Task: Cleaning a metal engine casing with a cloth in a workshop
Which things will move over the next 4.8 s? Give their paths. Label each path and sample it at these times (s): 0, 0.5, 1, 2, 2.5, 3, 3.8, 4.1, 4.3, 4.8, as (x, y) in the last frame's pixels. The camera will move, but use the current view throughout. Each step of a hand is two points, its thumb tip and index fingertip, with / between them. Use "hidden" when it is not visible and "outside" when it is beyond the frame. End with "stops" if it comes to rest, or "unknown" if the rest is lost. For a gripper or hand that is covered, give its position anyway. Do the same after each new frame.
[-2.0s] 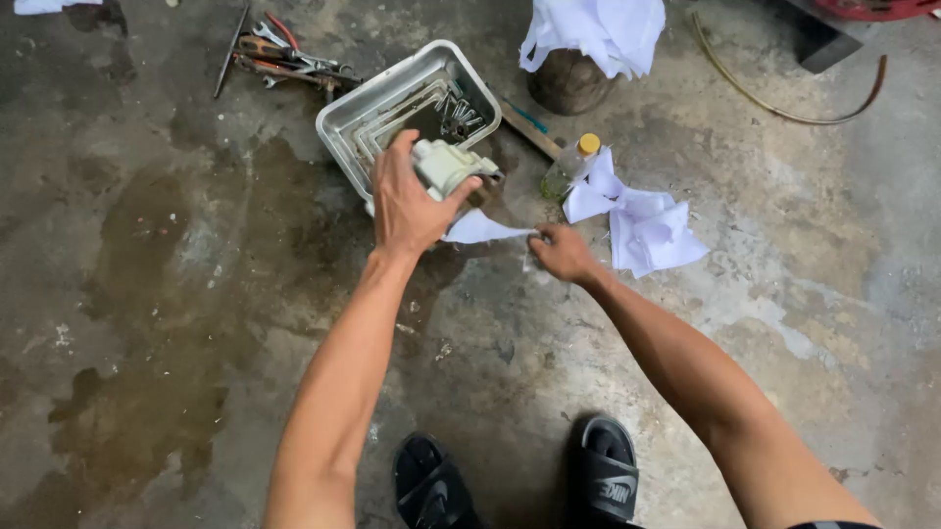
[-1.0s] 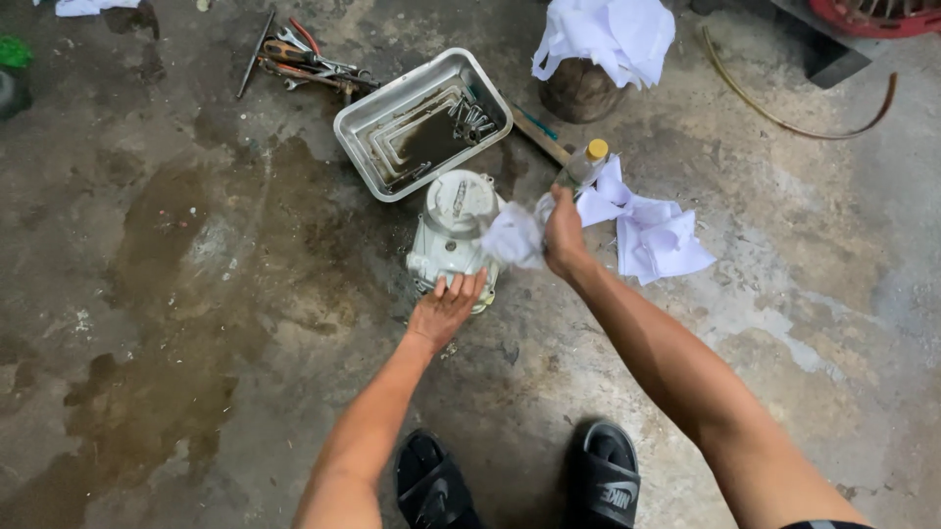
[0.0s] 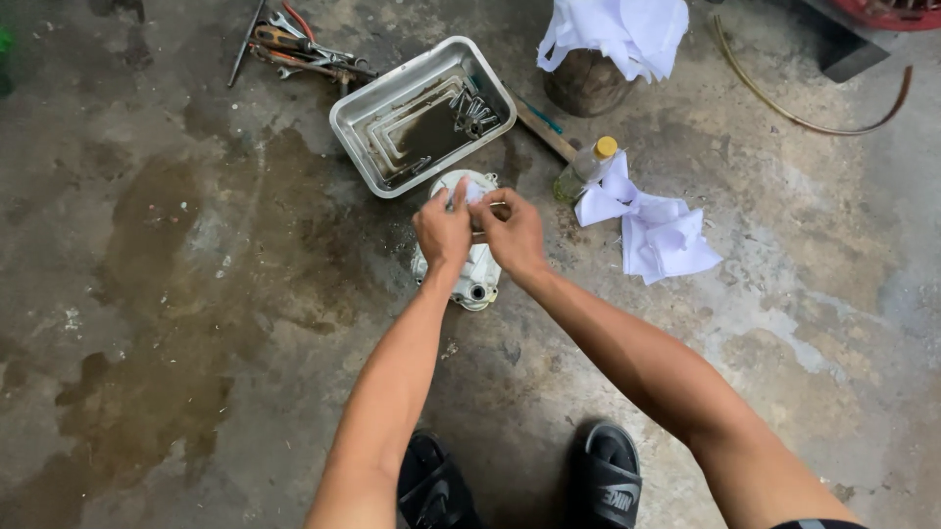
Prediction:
small white wiping cloth: (468, 198) (442, 221) (450, 162) (466, 170) (483, 196) (434, 238) (475, 220) (523, 207) (495, 203) (456, 241)
left hand: (461, 182)/(458, 201) (443, 246)/(429, 196) (445, 264)/(407, 230) (452, 264)/(410, 231) (450, 268)/(418, 229) (450, 268)/(421, 235) (451, 265)/(423, 222) stops
right hand: (467, 205)/(473, 204) (434, 257)/(428, 217) (445, 181)/(442, 167) (468, 192)/(467, 172) (479, 211)/(476, 192) (449, 257)/(434, 240) (491, 243)/(478, 228) (543, 203)/(538, 186) (493, 229)/(488, 220) (463, 247)/(457, 246)

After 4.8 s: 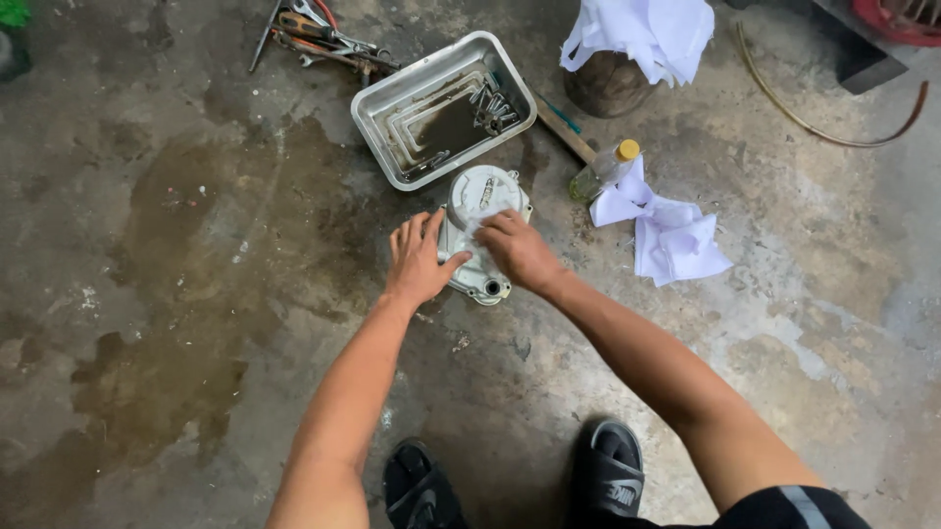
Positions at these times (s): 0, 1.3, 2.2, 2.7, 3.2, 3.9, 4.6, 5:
small white wiping cloth: (476, 234) (449, 190) (515, 237) (444, 237) (505, 243) (499, 232) (471, 278) (447, 240)
left hand: (468, 257)/(440, 212) (470, 256)/(428, 204) (471, 256)/(435, 207) (462, 264)/(416, 204) (471, 259)/(418, 203) (471, 247)/(432, 201) (444, 246)/(442, 237) (437, 251)/(437, 241)
right hand: (483, 240)/(477, 239) (466, 199)/(440, 183) (516, 249)/(514, 241) (436, 226)/(440, 227) (494, 262)/(483, 243) (495, 247)/(493, 228) (482, 286)/(471, 275) (454, 231)/(446, 229)

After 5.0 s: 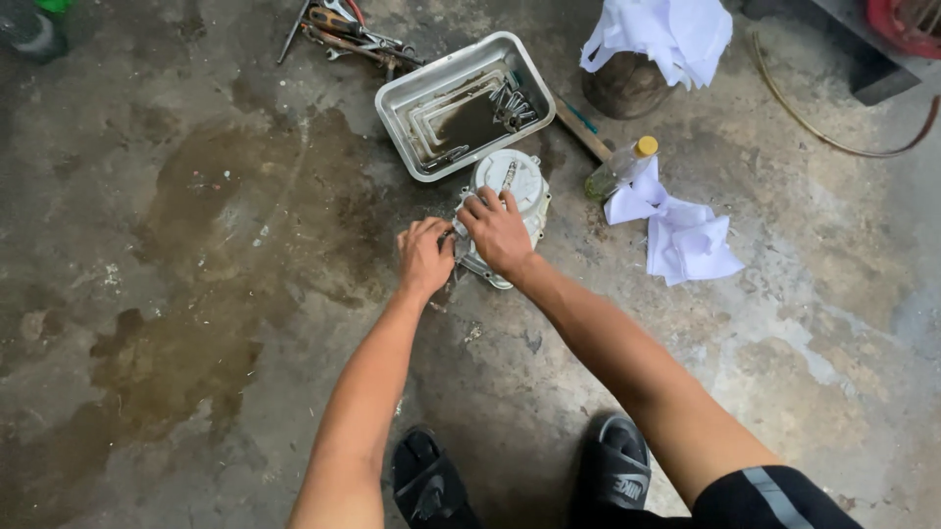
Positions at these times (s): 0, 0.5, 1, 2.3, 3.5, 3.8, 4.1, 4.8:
small white wiping cloth: (463, 228) (469, 250) (443, 226) (510, 225) (440, 248) (495, 239) (492, 224) (506, 247)
left hand: (452, 239)/(453, 229) (450, 237)/(451, 231) (444, 241)/(434, 213) (452, 232)/(458, 215) (468, 191)/(469, 164) (468, 193)/(473, 166) (460, 213)/(471, 170) (465, 222)/(463, 193)
right hand: (471, 219)/(463, 217) (488, 254)/(472, 247) (447, 211)/(443, 213) (517, 241)/(511, 226) (445, 245)/(443, 242) (506, 248)/(501, 243) (499, 248)/(490, 233) (517, 271)/(518, 259)

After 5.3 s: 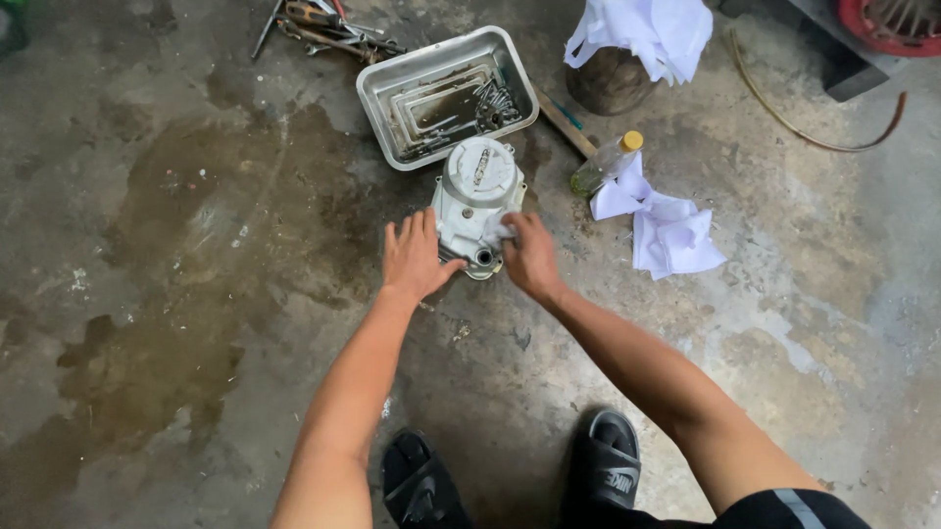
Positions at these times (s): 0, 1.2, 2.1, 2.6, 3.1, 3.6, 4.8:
small white wiping cloth: (498, 231) (517, 208) (504, 195) (514, 147) (528, 188) (530, 172) (544, 205)
left hand: (463, 269)/(429, 212) (500, 270)/(432, 208) (497, 269)/(430, 206) (495, 266)/(429, 203) (481, 278)/(429, 198) (477, 278)/(433, 197) (464, 279)/(437, 189)
right hand: (506, 241)/(502, 223) (503, 237)/(503, 222) (509, 212)/(513, 197) (521, 156)/(517, 131) (528, 207)/(540, 204) (529, 208)/(525, 191) (545, 225)/(543, 218)

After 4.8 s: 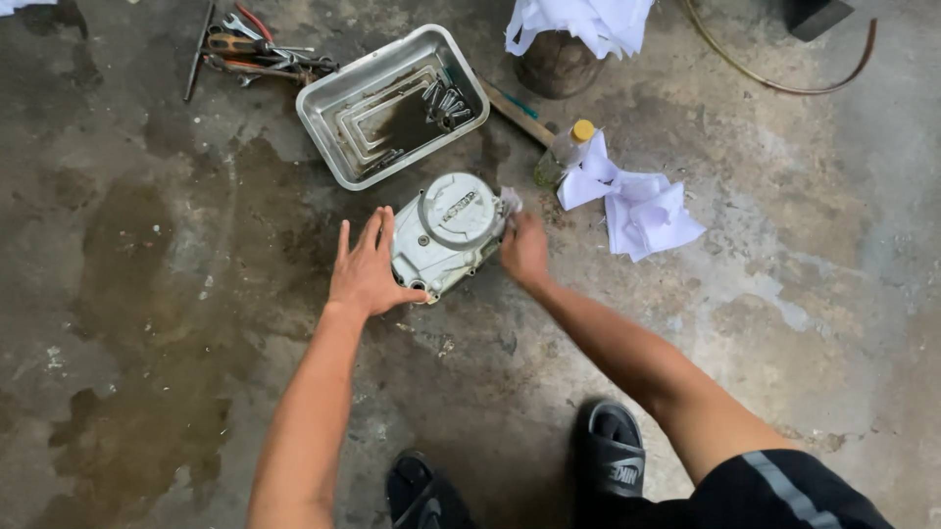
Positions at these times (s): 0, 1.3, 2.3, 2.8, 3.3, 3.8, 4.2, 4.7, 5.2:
silver metal engine casing: (444, 235) (447, 219) (440, 219) (439, 216) (440, 216) (442, 216) (443, 216) (443, 218) (445, 210)
small white wiping cloth: (509, 204) (496, 228) (496, 191) (495, 229) (487, 257) (491, 250) (496, 286) (491, 272) (499, 262)
left hand: (432, 302)/(389, 212) (469, 287)/(393, 228) (469, 283)/(389, 232) (469, 280)/(389, 232) (455, 290)/(393, 228) (465, 284)/(399, 235) (459, 278)/(401, 232) (451, 274)/(403, 234) (450, 272)/(410, 231)
right hand: (512, 225)/(510, 218) (494, 238)/(494, 214) (502, 211)/(494, 200) (493, 236)/(492, 232) (481, 267)/(482, 259) (483, 280)/(490, 261) (490, 268)/(495, 265) (488, 282)/(496, 273) (505, 261)/(506, 254)

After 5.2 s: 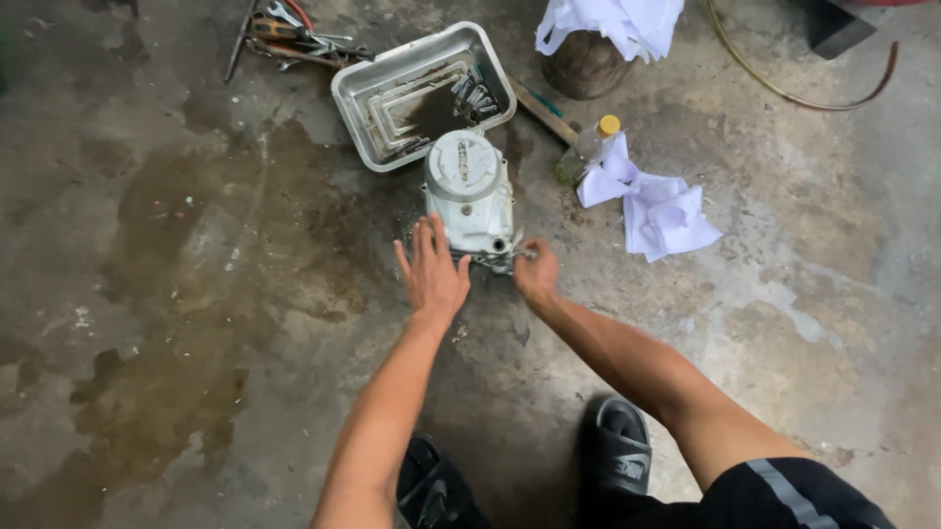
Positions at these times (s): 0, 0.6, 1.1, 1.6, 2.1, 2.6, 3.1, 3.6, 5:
silver metal engine casing: (469, 198) (471, 194) (464, 193) (461, 193) (459, 193) (456, 213) (449, 218) (451, 217) (450, 210)
small white wiping cloth: (515, 256) (509, 253) (509, 250) (461, 271) (456, 266) (416, 264) (426, 279) (430, 279) (420, 224)
left hand: (469, 259)/(434, 217) (460, 259)/(442, 215) (442, 256)/(428, 209) (459, 279)/(461, 257) (445, 256)/(424, 270) (424, 262)/(418, 267) (438, 284)/(414, 281) (439, 277)/(438, 282) (417, 237)/(412, 221)
right hand: (521, 255)/(522, 248) (502, 264)/(508, 260) (486, 263)/(495, 262) (461, 254)/(464, 264) (502, 206)/(503, 206) (476, 270)/(476, 264) (452, 232)/(442, 191) stops

